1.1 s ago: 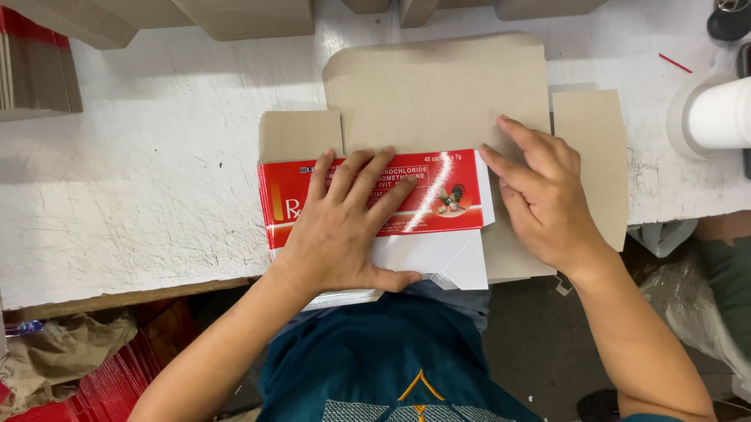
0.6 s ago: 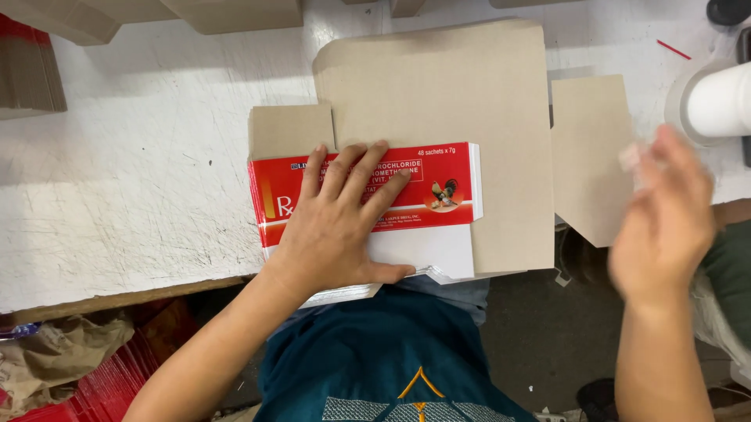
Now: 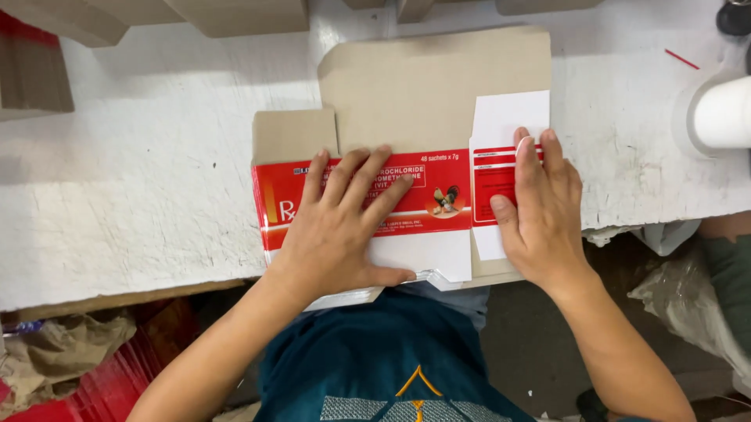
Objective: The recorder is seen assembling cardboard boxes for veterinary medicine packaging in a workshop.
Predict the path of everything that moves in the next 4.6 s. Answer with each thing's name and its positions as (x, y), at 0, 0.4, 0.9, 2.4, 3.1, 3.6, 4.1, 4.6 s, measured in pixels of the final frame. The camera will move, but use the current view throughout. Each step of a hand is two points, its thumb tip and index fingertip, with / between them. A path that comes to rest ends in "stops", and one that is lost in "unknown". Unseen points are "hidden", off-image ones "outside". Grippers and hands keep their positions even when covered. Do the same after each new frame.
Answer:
red and white medicine carton blank: hidden hidden hidden hidden (423, 171) (417, 168) (431, 167) (439, 167)
left hand: (408, 282)/(404, 178) (409, 283)/(403, 177) (347, 252)/(307, 184) (495, 234)/(490, 169) (472, 239)/(468, 196) (285, 282)/(285, 234) (341, 257)/(320, 202) (423, 278)/(420, 170)
right hand: (494, 200)/(525, 142) (495, 201)/(526, 141) (489, 202)/(519, 142) outside (485, 202)/(502, 139) (481, 193)/(510, 125) (465, 218)/(514, 131) (478, 211)/(527, 128)

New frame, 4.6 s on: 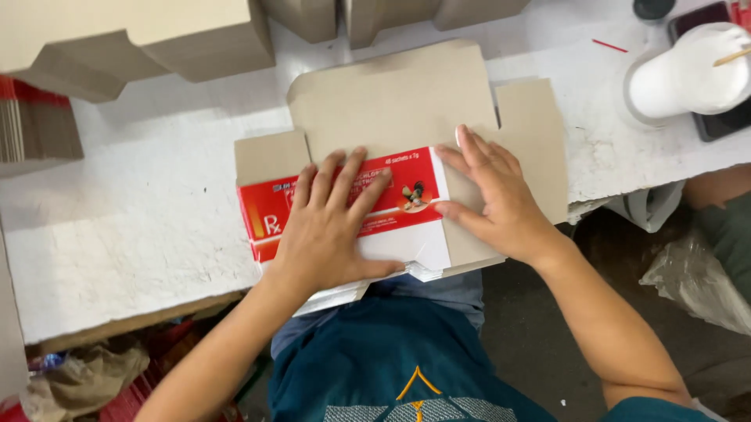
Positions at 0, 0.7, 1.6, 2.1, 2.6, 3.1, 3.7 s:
red and white medicine carton blank: (399, 170) (400, 168) (394, 173) (393, 172) (394, 169) (374, 172) (371, 172)
left hand: (400, 273)/(381, 174) (400, 281)/(379, 175) (397, 278)/(387, 190) stops
right hand: (443, 206)/(467, 126) (664, 110)/(716, 71) (454, 172)/(442, 158) (457, 186)/(441, 171) (593, 164)/(594, 121) (455, 191)/(473, 132) (453, 186)/(466, 130)

